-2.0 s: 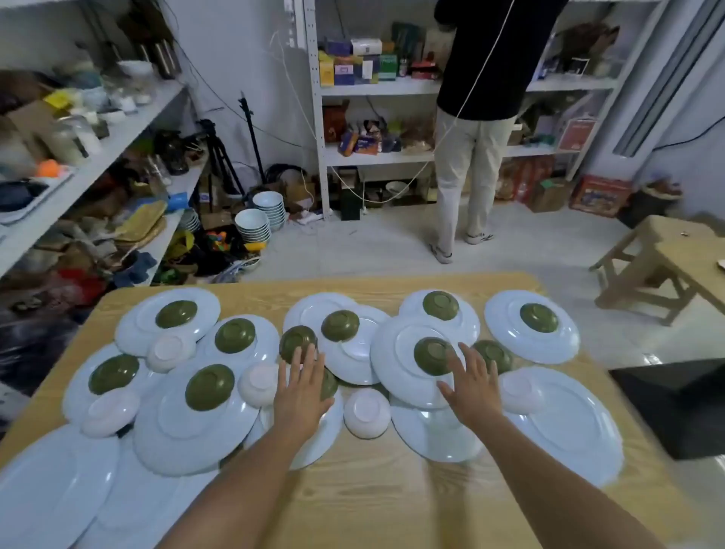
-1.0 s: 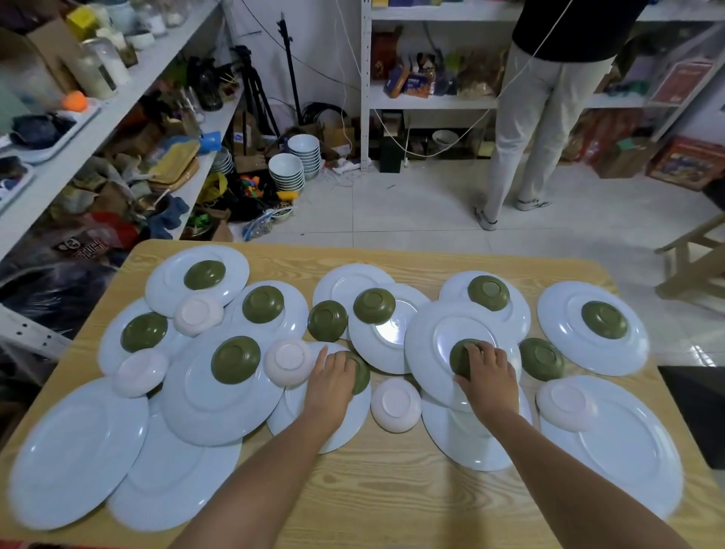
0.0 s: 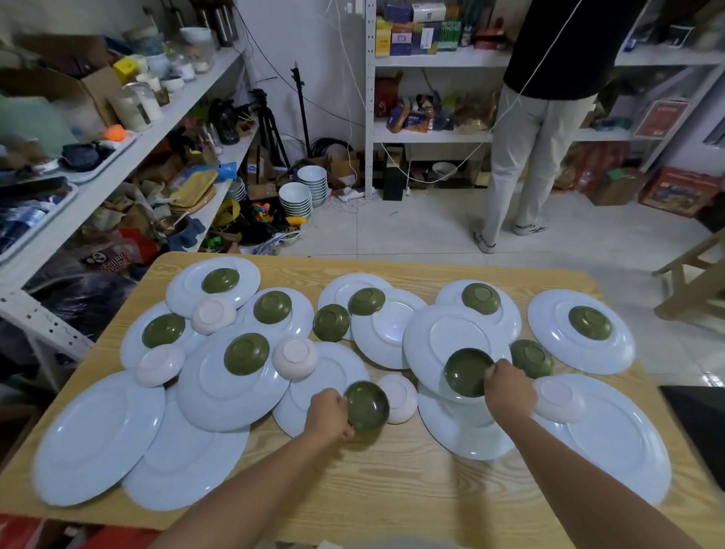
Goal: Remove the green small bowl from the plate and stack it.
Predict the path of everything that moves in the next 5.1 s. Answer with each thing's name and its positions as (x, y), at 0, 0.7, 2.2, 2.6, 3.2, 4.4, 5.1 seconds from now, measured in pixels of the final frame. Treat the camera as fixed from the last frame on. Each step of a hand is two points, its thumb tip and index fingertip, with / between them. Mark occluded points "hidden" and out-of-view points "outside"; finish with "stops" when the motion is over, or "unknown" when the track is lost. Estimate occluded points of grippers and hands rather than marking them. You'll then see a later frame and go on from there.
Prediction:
small green bowl: (365, 405) (394, 458) hidden hidden hidden hidden hidden
small green bowl: (469, 372) (402, 447) (402, 447) (402, 447) (402, 447) hidden hidden
small green bowl: (331, 321) (331, 321) (335, 321) (327, 317) (372, 374) hidden hidden
small green bowl: (366, 301) (366, 301) (364, 301) (359, 309) (408, 353) (407, 448) (407, 448)
left hand: (341, 403)/(343, 415) (367, 438)/(370, 460) (334, 337)/(328, 312) (326, 330)/(317, 315) (349, 368)/(354, 372) (246, 379)/(243, 386) (246, 366)/(246, 327)
right hand: (499, 371)/(498, 379) (419, 432)/(425, 434) (372, 318)/(368, 296) (395, 340)/(388, 328) (429, 359)/(428, 366) (347, 358)/(366, 370) (280, 319)/(274, 298)

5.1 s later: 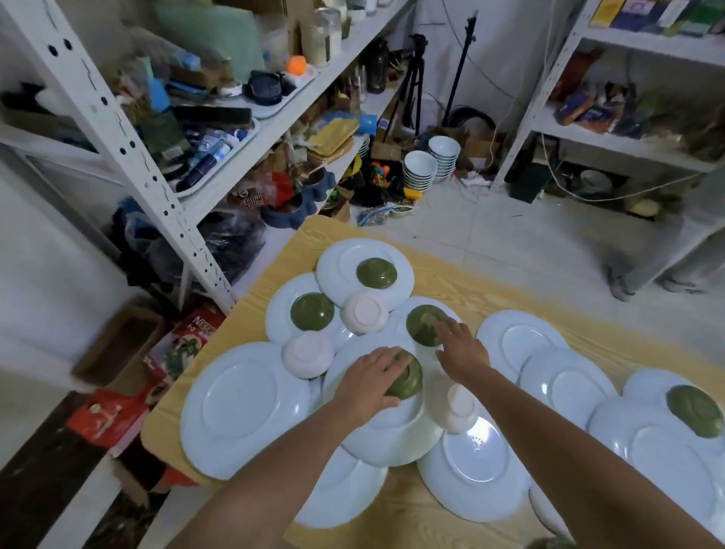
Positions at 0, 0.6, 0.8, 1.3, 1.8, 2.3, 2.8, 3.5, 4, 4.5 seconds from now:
small green bowl: (400, 375) (392, 348) (387, 336) (374, 349) (500, 410) outside outside hidden hidden hidden
small green bowl: (427, 325) (425, 325) (427, 322) (474, 336) (580, 416) outside outside outside stops
left hand: (400, 395)/(408, 350) (393, 379)/(378, 350) (389, 366)/(371, 347) (343, 343)/(343, 346) (463, 388)/(467, 413) outside (561, 517)/(536, 535) (708, 499)/(691, 464) outside outside
right hand: (441, 348)/(435, 319) (426, 343)/(431, 311) (435, 337)/(438, 320) (480, 358)/(482, 356) (606, 445)/(603, 458) outside outside outside outside outside

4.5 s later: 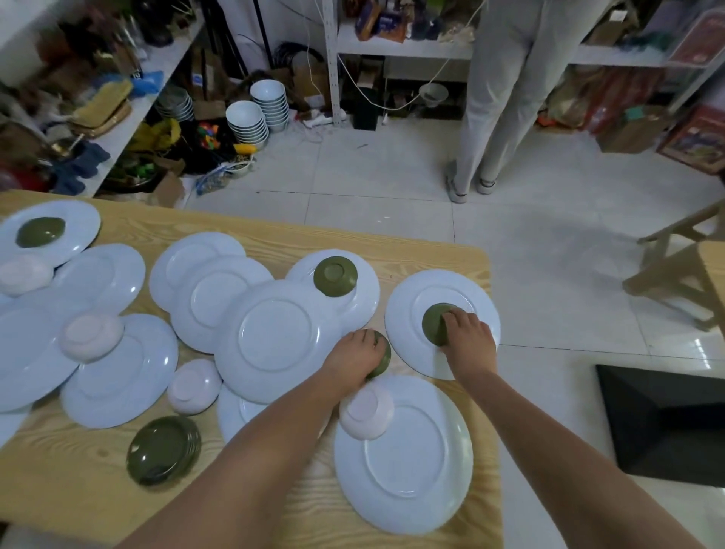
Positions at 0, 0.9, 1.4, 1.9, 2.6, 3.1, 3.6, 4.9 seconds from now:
small green bowl: (374, 352) (360, 344) (223, 372) (172, 429) hidden hidden hidden hidden
small green bowl: (442, 324) (442, 344) (335, 346) (216, 399) (170, 447) stops
small green bowl: (335, 275) (335, 275) (335, 275) (335, 275) (335, 275) (335, 275) (334, 274) (276, 268)
left hand: (352, 359)/(371, 335) (335, 343)/(333, 347) (187, 379)/(196, 389) (136, 430)/(128, 439) (126, 374)/(119, 396) (222, 298)/(226, 281) (247, 285)/(243, 263) (132, 302)/(123, 273)
right hand: (450, 341)/(446, 314) (459, 366)/(454, 366) (357, 360)/(354, 373) (236, 395)/(232, 418) (202, 396)/(216, 419) (339, 307)/(345, 290) (340, 292)/(336, 253) (296, 272)/(299, 279)

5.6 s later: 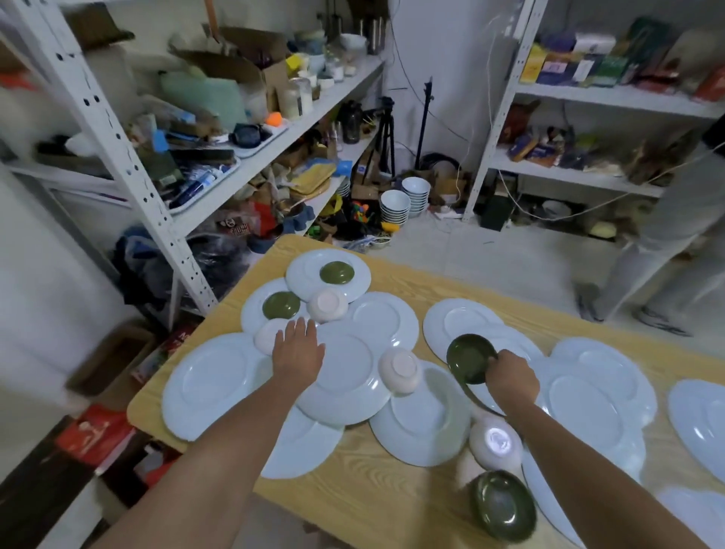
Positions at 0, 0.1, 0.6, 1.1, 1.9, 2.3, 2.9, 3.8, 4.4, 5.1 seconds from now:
small green bowl: (471, 358) (459, 356) (423, 356) (428, 361) (442, 367) (487, 384) (561, 452) (503, 501) stops
small green bowl: (281, 306) (281, 306) (283, 303) (281, 305) (298, 307) (372, 349) (505, 501) hidden hidden hidden
left hand: (321, 340)/(309, 317) (308, 341)/(296, 317) (295, 317)/(279, 290) (292, 314)/(283, 300) (282, 301)/(275, 298) (350, 341)/(352, 346) (493, 468)/(486, 469) (399, 369)/(389, 373) (318, 268)/(310, 251) (316, 270)/(309, 255)
right hand: (499, 359)/(497, 372) (484, 357)/(483, 372) (445, 356)/(443, 370) (448, 361)/(443, 375) (464, 366)/(460, 381) (513, 388)/(510, 404) (598, 465)/(592, 485) (509, 416)/(529, 442) (372, 291)/(382, 289) (340, 279)/(340, 256)

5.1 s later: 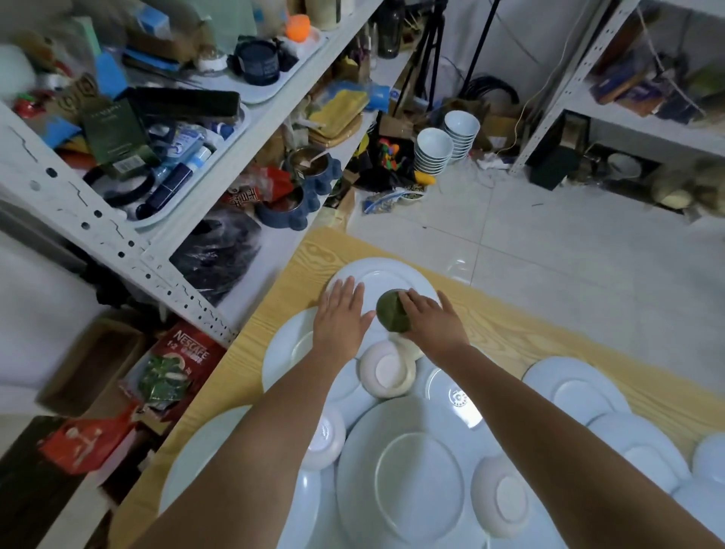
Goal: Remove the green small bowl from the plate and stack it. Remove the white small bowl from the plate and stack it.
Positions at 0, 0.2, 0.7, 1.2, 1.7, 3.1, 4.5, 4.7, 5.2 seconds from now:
small green bowl: (395, 310) (403, 316) (500, 366) outside outside outside stops
left hand: (369, 309)/(357, 279) (373, 309)/(359, 278) (402, 315)/(391, 276) (611, 505)/(601, 437) outside outside outside unknown
right hand: (403, 326)/(404, 287) (427, 356)/(436, 324) (537, 373)/(528, 373) outside outside outside outside outside outside

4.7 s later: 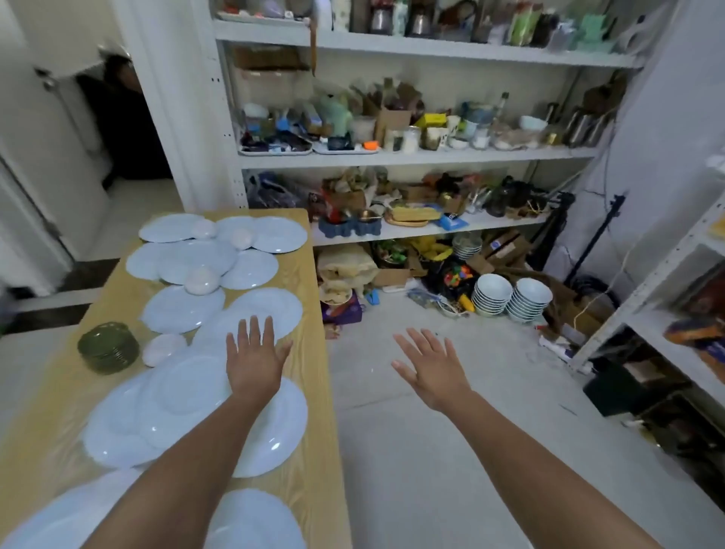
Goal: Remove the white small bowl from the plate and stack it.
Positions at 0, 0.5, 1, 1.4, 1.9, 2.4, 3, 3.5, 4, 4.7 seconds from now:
right hand: (396, 358)/(396, 330) (390, 285)/(380, 267) (335, 234)/(324, 222) (280, 213)/(268, 202) (236, 218)/(221, 213) (219, 220)/(198, 217) (252, 239)/(239, 235) (268, 238)/(249, 233) (253, 226)/(242, 225) (229, 215)/(238, 214)

